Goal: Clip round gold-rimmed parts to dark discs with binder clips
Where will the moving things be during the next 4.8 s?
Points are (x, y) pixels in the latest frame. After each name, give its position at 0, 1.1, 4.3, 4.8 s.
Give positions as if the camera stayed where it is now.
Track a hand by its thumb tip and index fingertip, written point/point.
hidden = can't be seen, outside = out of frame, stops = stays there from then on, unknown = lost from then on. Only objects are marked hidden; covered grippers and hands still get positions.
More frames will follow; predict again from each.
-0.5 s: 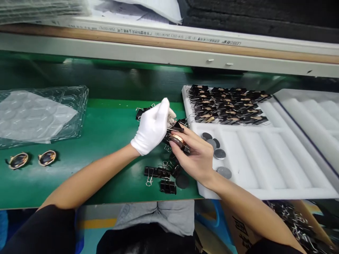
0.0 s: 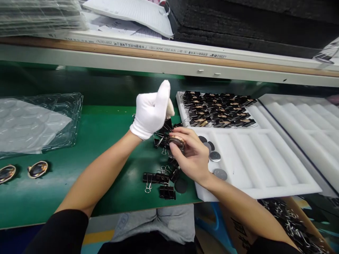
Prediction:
gold-rimmed round part: (38, 169) (38, 169) (38, 169) (51, 177)
right hand: (172, 143)/(168, 136) (170, 139)/(176, 142) unknown

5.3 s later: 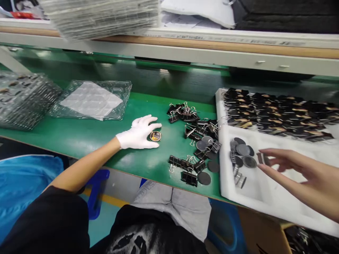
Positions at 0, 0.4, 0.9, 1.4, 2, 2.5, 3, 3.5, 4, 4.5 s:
gold-rimmed round part: (155, 136) (164, 132) (160, 129) (159, 126) (166, 124) (187, 127) (222, 125) (229, 119) (215, 130) (211, 147)
dark round disc: (263, 159) (203, 133) (206, 139) (205, 142) (205, 138) (200, 139) (207, 133) (224, 125) (211, 139) (208, 157)
black binder clip: hidden hidden hidden hidden hidden hidden hidden hidden (204, 125) (200, 149)
left hand: (157, 144)/(159, 126) (165, 141)/(165, 130) (165, 140)/(167, 120) (160, 122)/(154, 123) (166, 119)/(161, 120) (181, 122)/(180, 116) (210, 127)/(210, 122) (196, 134)/(179, 129) (207, 125)/(189, 129) (199, 152)/(178, 141)
right hand: (261, 166)/(259, 152) (206, 137)/(204, 131) (208, 136)/(205, 133) (208, 138)/(205, 136) (211, 139)/(210, 138) (204, 140)/(201, 136) (208, 132)/(206, 128) (226, 121)/(224, 125) (212, 135)/(208, 133) (204, 156)/(204, 154)

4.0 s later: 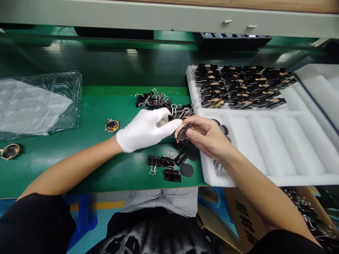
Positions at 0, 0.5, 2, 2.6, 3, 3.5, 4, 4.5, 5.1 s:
gold-rimmed round part: (182, 131) (182, 151) (190, 117) (180, 131) (179, 133) (192, 130) (189, 139) (185, 135) (177, 128)
dark round disc: (184, 132) (183, 153) (192, 120) (180, 133) (180, 136) (192, 134) (190, 143) (185, 138) (177, 131)
black binder clip: (173, 120) (174, 148) (188, 131) (195, 132) (199, 133) (203, 134) (199, 140) (192, 132) (186, 124)
black binder clip: (168, 162) (168, 162) hidden (170, 127) (172, 128) (180, 133) (179, 142) (177, 136) (168, 126)
left hand: (176, 119)/(158, 128) (174, 150)/(148, 145) (175, 158)/(160, 154) (174, 131)/(155, 139) (174, 134)/(152, 136) (172, 139)/(152, 138) (178, 152)/(156, 146) (179, 128)/(167, 150) (170, 130)/(160, 138)
right hand: (183, 131)/(180, 128) (179, 157)/(179, 153) (198, 110)/(195, 115) (178, 134)/(176, 133) (177, 137)/(177, 135) (187, 138)/(185, 132) (186, 145)/(178, 141) (189, 133)/(179, 127) (180, 128)/(179, 121)

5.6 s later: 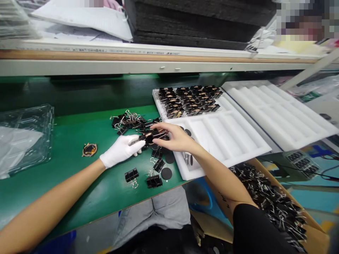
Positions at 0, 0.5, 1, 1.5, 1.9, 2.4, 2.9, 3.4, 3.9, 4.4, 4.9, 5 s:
gold-rimmed round part: (149, 136) (245, 95) (236, 87) (224, 90) hidden hidden hidden hidden hidden hidden hidden hidden
gold-rimmed round part: (90, 150) (90, 150) (90, 150) (90, 150) (90, 150) (90, 150) (114, 144) (120, 141) (123, 150) (124, 150) (126, 153) (128, 158)
dark round disc: (149, 138) (244, 97) (236, 88) (224, 91) hidden hidden hidden hidden hidden hidden hidden hidden
dark round disc: hidden hidden hidden hidden hidden (179, 134) (179, 131) (173, 130) (122, 149) (128, 149) (129, 153) (129, 156)
black binder clip: (155, 133) (253, 94) (239, 86) (227, 90) hidden hidden hidden hidden hidden hidden hidden hidden
black binder clip: (142, 138) (235, 97) (231, 89) (220, 93) hidden hidden hidden hidden hidden hidden hidden hidden
left hand: (146, 142)/(140, 149) (137, 133)/(144, 138) (135, 134)/(142, 138) (136, 136)/(143, 140) (139, 132)/(141, 142) (93, 159)/(88, 142) (102, 150)/(104, 146) (126, 145)/(120, 139) (130, 151)/(126, 144) (132, 152)/(128, 144) (127, 155)/(127, 139) (124, 147)/(124, 135)
right hand: (154, 139)/(150, 131) (223, 110)/(219, 107) (232, 94)/(229, 91) unknown

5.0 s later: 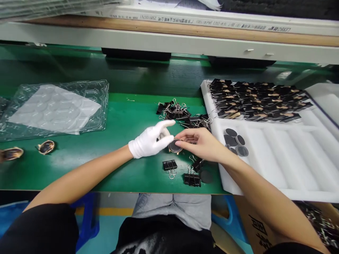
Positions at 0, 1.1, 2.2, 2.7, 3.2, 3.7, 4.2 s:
gold-rimmed round part: (175, 147) (185, 138) (196, 120) (196, 121) (223, 111) (221, 113) (203, 134)
dark round disc: (175, 145) (186, 137) (197, 120) (196, 122) (225, 111) (222, 114) (203, 136)
black binder clip: hidden (180, 125) (187, 125) (188, 124) (223, 120) (222, 125) hidden
black binder clip: hidden hidden hidden hidden (167, 107) (165, 103) (188, 124)
left hand: (170, 136)/(172, 123) (181, 115)/(165, 133) (182, 126)/(170, 138) (183, 128)/(171, 139) (167, 98)/(161, 101) (159, 102)/(158, 104) (185, 121)/(173, 130)
right hand: (175, 144)/(173, 142) (188, 136)/(185, 134) (200, 116)/(197, 119) (197, 119)/(195, 119) (227, 101)/(220, 110) (228, 101)/(219, 112) (194, 136)/(190, 136)

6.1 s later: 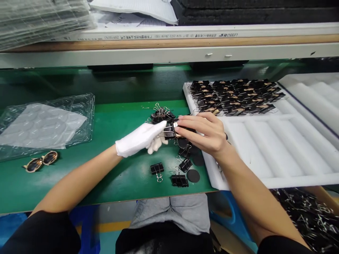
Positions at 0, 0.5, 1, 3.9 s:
gold-rimmed round part: (176, 128) (171, 129) (174, 137) hidden
dark round disc: (176, 131) (171, 132) (174, 139) hidden
black binder clip: (186, 132) (179, 129) (180, 136) hidden
black binder clip: (169, 130) (164, 129) (166, 140) hidden
left hand: (167, 120)/(164, 144) (164, 125)/(156, 137) (176, 136)/(170, 143) (144, 106)/(144, 114)
right hand: (178, 131)/(174, 128) (179, 124)/(176, 112) (183, 115)/(182, 135) (303, 83)/(295, 82)

